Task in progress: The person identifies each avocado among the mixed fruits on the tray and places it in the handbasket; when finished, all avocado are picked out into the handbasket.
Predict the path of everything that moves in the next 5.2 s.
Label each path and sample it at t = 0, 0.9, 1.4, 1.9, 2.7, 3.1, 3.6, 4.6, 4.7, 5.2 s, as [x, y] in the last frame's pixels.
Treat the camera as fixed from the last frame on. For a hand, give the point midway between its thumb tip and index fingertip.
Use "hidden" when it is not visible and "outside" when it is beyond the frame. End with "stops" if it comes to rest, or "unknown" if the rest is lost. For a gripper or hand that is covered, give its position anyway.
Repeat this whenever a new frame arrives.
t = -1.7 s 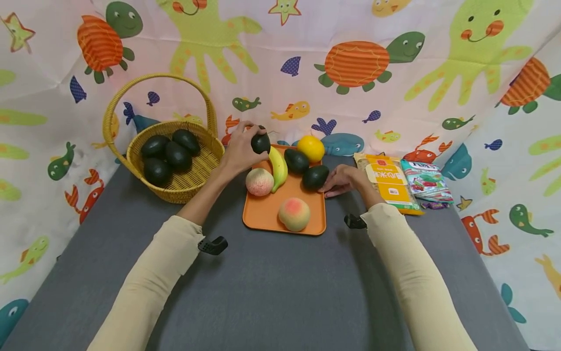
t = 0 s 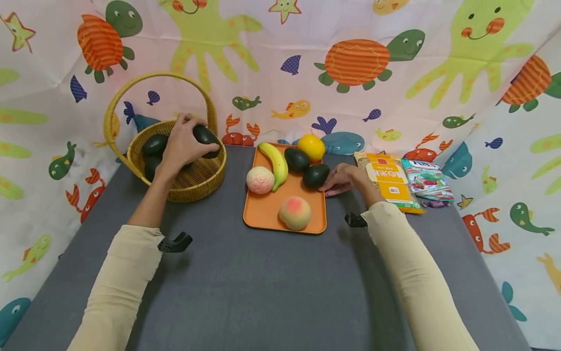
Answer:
dark green avocado: [205, 137] [207, 149] [209, 149] [207, 151] stops
dark green avocado: [316, 175] [316, 175] [316, 175] [316, 175] [316, 175] [316, 175] [318, 176] [320, 170] [319, 166] [313, 158]
left hand: [216, 135] [216, 148] [217, 146] [226, 143] [288, 142] [317, 157] [325, 175] [326, 171] [326, 167] [320, 157]

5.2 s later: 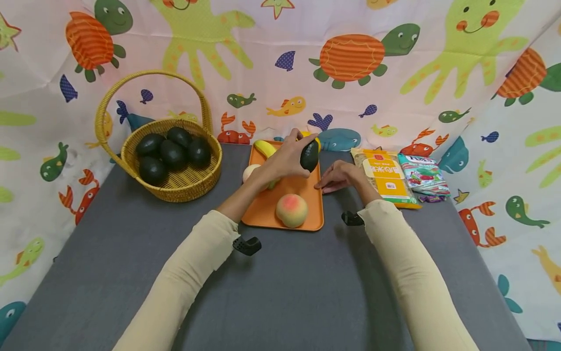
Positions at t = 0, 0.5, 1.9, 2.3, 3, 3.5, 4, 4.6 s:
dark green avocado: [309, 155] [296, 150] [213, 138] [196, 151] [171, 174] [175, 175] stops
left hand: [316, 154] [304, 149] [221, 139] [203, 150] [184, 171] [182, 171] [183, 175] [196, 162]

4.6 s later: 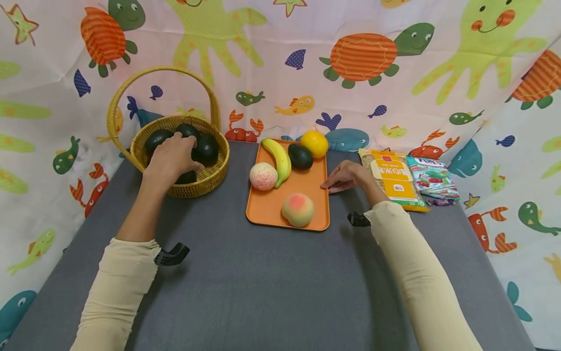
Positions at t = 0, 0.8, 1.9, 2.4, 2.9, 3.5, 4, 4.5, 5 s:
dark green avocado: [301, 156] [301, 156] [301, 156] [303, 156] [305, 162] [307, 161] [306, 152] [296, 145] [267, 139]
left hand: [203, 158] [266, 130] [309, 146] [313, 155] [316, 159] [316, 161] [316, 152] [305, 146] [275, 138]

